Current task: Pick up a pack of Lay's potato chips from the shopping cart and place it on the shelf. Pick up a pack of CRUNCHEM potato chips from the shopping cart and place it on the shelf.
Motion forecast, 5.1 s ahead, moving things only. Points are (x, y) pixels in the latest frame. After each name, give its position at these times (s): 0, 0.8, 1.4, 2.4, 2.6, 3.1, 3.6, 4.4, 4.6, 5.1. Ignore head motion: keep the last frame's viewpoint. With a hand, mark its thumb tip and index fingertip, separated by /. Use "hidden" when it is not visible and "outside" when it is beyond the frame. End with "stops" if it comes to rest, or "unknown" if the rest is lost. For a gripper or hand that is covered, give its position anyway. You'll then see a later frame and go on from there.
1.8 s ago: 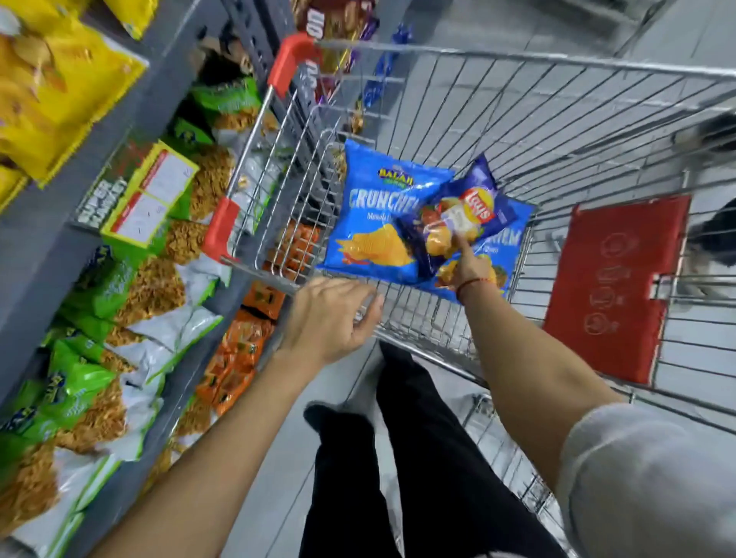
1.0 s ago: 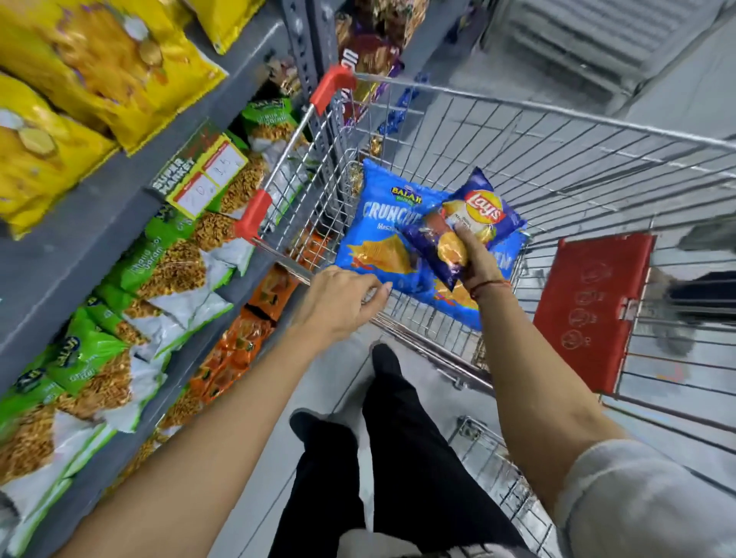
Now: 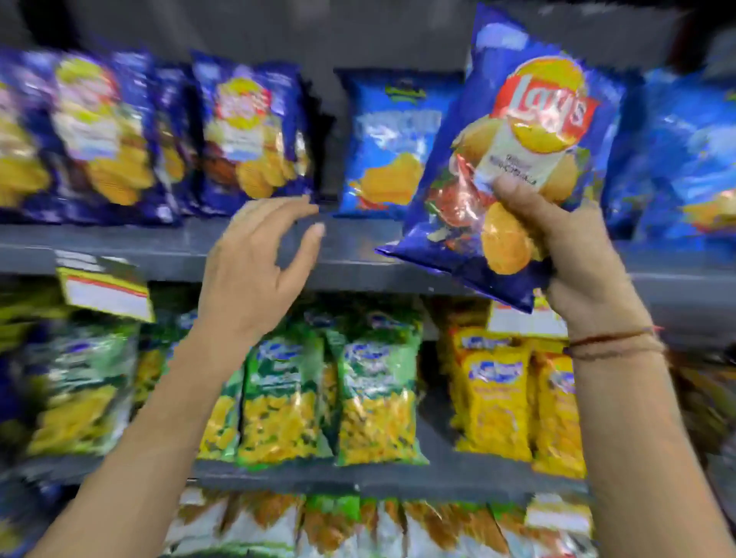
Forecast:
dark blue Lay's chip pack: (515, 163) (235, 152) stops
blue Balaji Crunchem chip pack: outside outside outside outside outside outside outside outside outside (608, 129)
left hand: (316, 226)/(312, 213) (198, 243)/(193, 243) (274, 265)/(275, 251) outside outside outside outside outside outside (598, 165)/(547, 156)
right hand: (496, 186)/(494, 167) (194, 161)/(231, 152) (322, 178)/(353, 163) outside outside outside outside outside outside (641, 120)/(667, 131)

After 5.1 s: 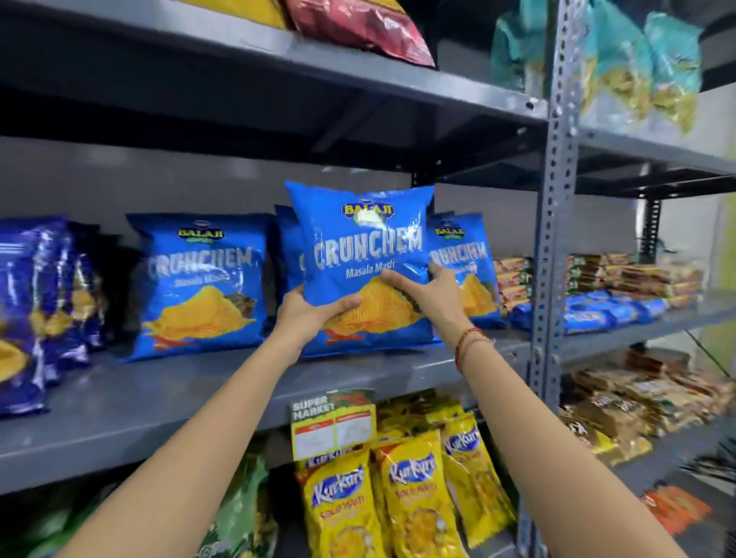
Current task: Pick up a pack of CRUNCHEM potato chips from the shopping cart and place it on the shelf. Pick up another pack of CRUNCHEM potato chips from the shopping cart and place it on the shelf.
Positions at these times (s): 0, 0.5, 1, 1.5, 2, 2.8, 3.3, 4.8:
blue Balaji Crunchem chip pack: (366, 268) (349, 279) (360, 287) stops
blue Balaji Crunchem chip pack: outside outside outside outside outside outside outside (205, 283)
left hand: (363, 296)/(333, 288) (345, 308)/(290, 285) (524, 491)/(516, 467) outside outside outside outside (172, 305)/(143, 348)
right hand: (378, 265)/(408, 264) (382, 288)/(410, 276) (580, 470)/(592, 472) outside outside outside outside (223, 271)/(249, 271)

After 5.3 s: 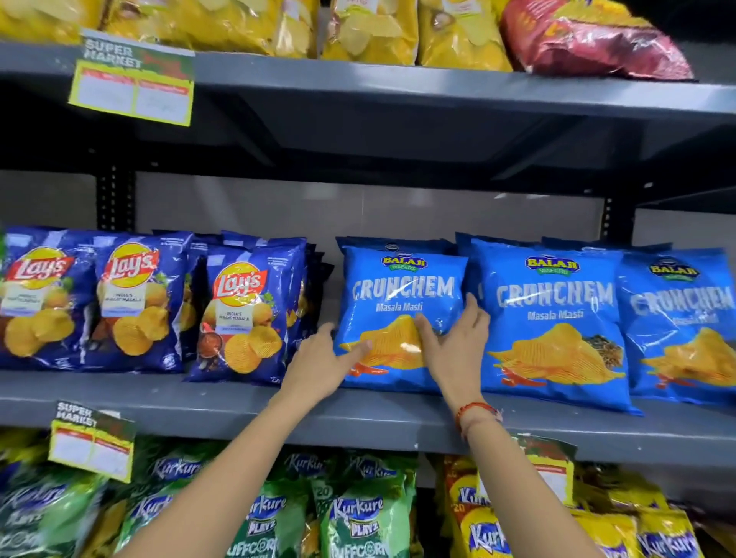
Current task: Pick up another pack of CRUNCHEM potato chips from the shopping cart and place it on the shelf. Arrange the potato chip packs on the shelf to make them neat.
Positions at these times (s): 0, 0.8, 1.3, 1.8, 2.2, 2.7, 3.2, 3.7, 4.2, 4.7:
blue Balaji Crunchem chip pack: (552, 322) (552, 322) (552, 322) (552, 322) (552, 322) (552, 322) (552, 322) (552, 322) (537, 316) (534, 311)
blue Balaji Crunchem chip pack: (399, 316) (394, 322) (394, 322) (394, 322) (396, 321) (389, 301) (389, 304) stops
left hand: (373, 340)/(332, 322) (214, 376)/(205, 351) (214, 369)/(181, 365) (229, 321)/(205, 280) (370, 274)/(341, 285) (373, 273)/(362, 274) (367, 267)/(324, 253) (522, 306)/(482, 278) (522, 285)/(506, 294) (521, 292)/(499, 291)
right hand: (419, 315)/(466, 296) (247, 366)/(273, 320) (248, 366)/(273, 323) (339, 314)/(361, 284) (433, 283)/(457, 291) (420, 270)/(429, 272) (432, 280)/(473, 269) (592, 294)/(628, 300) (578, 295)/(571, 302) (579, 303)/(578, 304)

